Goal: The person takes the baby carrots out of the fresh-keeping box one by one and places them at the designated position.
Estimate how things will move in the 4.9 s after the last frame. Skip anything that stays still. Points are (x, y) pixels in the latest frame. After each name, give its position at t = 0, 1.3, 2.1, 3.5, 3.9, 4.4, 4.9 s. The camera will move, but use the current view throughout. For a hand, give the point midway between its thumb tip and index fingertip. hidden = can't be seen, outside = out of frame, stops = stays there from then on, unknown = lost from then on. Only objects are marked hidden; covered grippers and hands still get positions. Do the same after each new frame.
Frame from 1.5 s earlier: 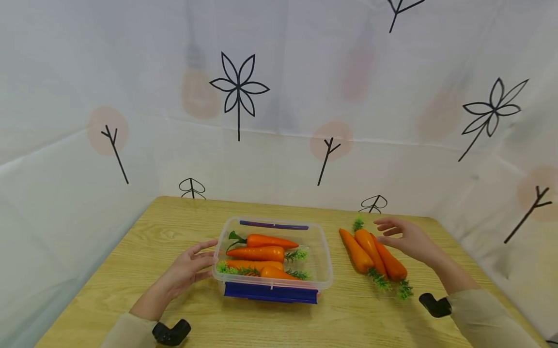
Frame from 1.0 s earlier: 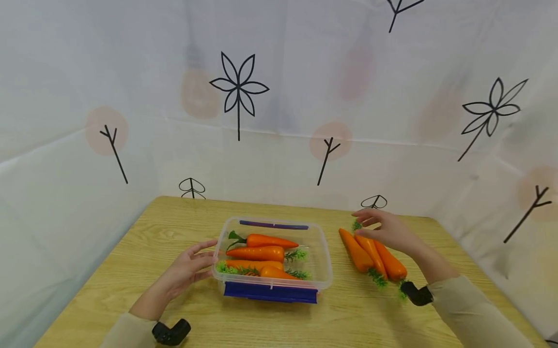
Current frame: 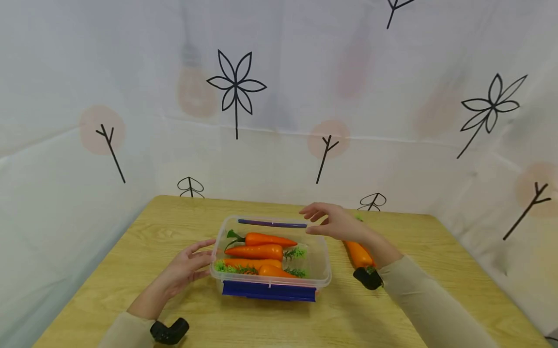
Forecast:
orange carrot with feathery leaves: (258, 251) (258, 251) (256, 249) (282, 232) (300, 227) (321, 228) (343, 233)
right hand: (310, 223) (274, 247) (273, 249) (302, 241) (318, 238) (339, 240) (360, 244)

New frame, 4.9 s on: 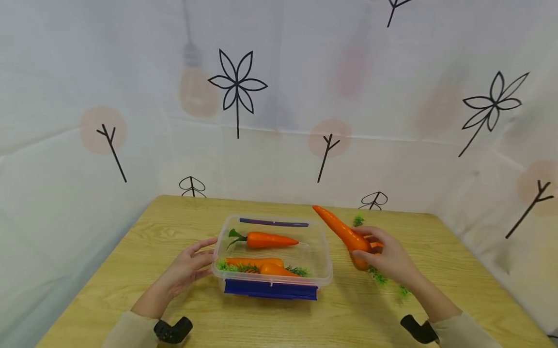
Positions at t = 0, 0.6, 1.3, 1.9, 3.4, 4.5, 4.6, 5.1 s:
orange carrot with feathery leaves: (344, 232) (371, 236) (396, 241) (399, 248) (404, 255) stops
right hand: (361, 243) (387, 245) (411, 251) (417, 258) (410, 232) (370, 218) (366, 216) (345, 213)

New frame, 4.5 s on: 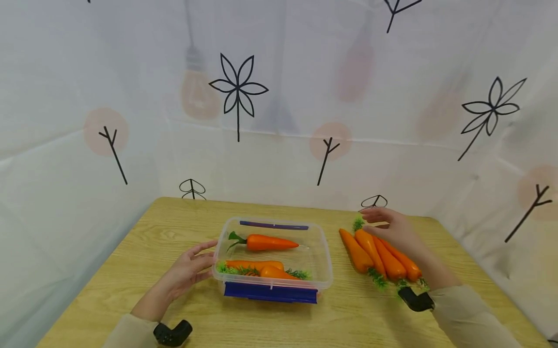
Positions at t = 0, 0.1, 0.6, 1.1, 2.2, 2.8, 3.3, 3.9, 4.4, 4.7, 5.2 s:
orange carrot with broad leaves: (269, 243) (269, 243) (269, 243) (269, 243) (269, 243) (269, 243) (267, 251) (265, 244) (268, 228) (275, 223) (294, 223)
right hand: (370, 221) (366, 219) (345, 216) (325, 215) (285, 217) (271, 242) (271, 252) (271, 242) (275, 225) (281, 219) (302, 217)

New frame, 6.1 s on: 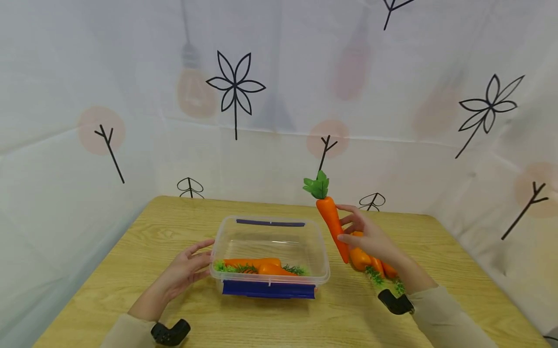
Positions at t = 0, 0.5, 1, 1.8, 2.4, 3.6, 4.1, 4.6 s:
orange carrot with broad leaves: (334, 226) (357, 230) (382, 232) (407, 240) (408, 249) (403, 252) stops
right hand: (343, 223) (368, 226) (394, 230) (419, 240) (421, 250) (413, 243) (393, 231) (369, 225)

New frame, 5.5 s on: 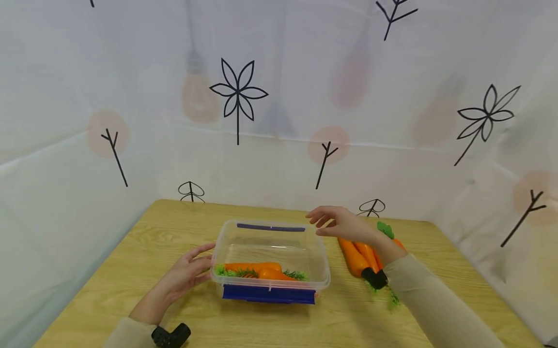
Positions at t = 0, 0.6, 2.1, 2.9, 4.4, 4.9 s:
orange carrot with feathery leaves: (278, 276) (278, 276) (277, 274) (273, 267) (333, 239) (370, 241)
right hand: (319, 226) (289, 229) (277, 274) (272, 257) (348, 226) (386, 227)

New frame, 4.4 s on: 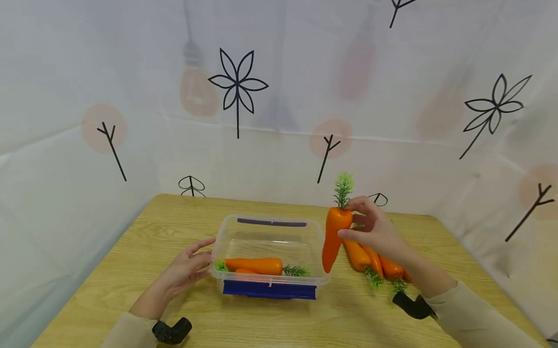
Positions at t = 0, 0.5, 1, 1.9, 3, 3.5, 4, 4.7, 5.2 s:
orange carrot with feathery leaves: (335, 235) (373, 238) (399, 243) (431, 250) (429, 263) stops
right hand: (351, 222) (389, 223) (415, 227) (438, 231) (432, 248) (430, 252) (431, 241) (415, 223) (392, 219)

